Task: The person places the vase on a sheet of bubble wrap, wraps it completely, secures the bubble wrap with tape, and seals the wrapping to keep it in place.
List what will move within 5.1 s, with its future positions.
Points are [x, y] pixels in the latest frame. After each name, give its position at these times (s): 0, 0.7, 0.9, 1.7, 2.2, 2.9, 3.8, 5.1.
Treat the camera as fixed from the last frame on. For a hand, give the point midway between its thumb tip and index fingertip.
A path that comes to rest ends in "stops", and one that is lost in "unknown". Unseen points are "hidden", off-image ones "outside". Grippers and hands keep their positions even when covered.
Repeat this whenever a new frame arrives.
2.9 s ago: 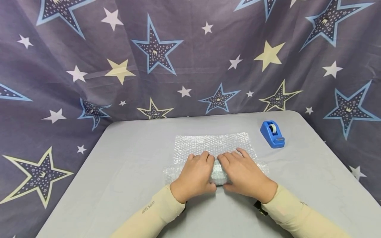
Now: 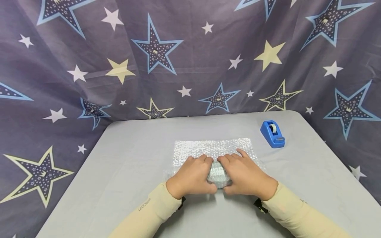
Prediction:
left hand: [206, 175] [206, 173] [205, 175] [205, 176] [205, 174] [202, 172] [197, 172] [205, 170]

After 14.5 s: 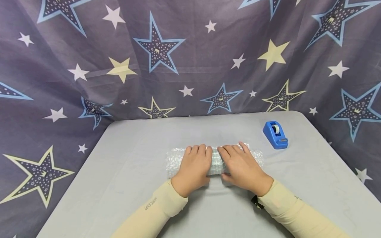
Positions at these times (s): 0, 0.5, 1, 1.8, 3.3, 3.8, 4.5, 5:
left hand: [202, 163] [200, 163] [202, 166] [203, 171] [206, 164] stops

